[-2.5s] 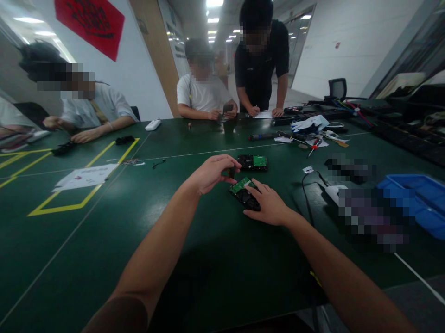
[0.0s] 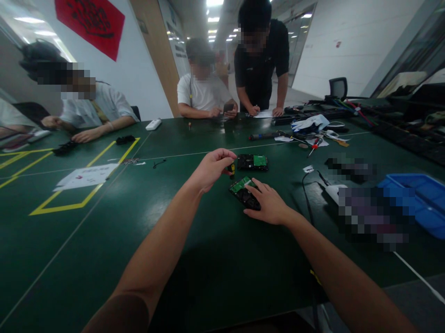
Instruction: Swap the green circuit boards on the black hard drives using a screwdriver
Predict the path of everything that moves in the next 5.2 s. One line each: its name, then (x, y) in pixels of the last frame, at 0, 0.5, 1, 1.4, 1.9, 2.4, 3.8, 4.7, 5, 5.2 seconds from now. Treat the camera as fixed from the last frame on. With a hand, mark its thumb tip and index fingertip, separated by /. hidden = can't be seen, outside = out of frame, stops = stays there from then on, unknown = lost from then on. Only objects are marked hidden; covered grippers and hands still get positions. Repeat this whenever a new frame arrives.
left hand: (234, 160)/(235, 160) (236, 163)/(237, 161) (237, 163)/(240, 164) (239, 164)/(237, 161) (240, 163)/(240, 164) (240, 166)/(242, 169) (236, 164)/(241, 166) stops

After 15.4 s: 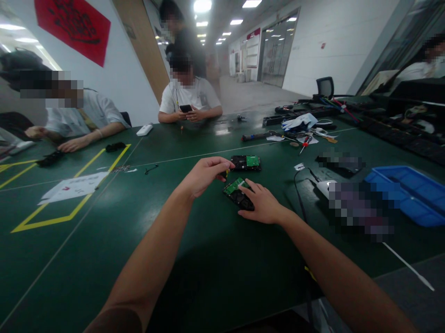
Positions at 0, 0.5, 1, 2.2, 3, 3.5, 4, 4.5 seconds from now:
left hand: (231, 165)/(233, 169) (229, 165)/(228, 163) (226, 164)/(231, 166) (226, 165)/(229, 166) (226, 164)/(230, 166) (227, 164)/(233, 164) (226, 164)/(226, 163) (225, 165)/(231, 167)

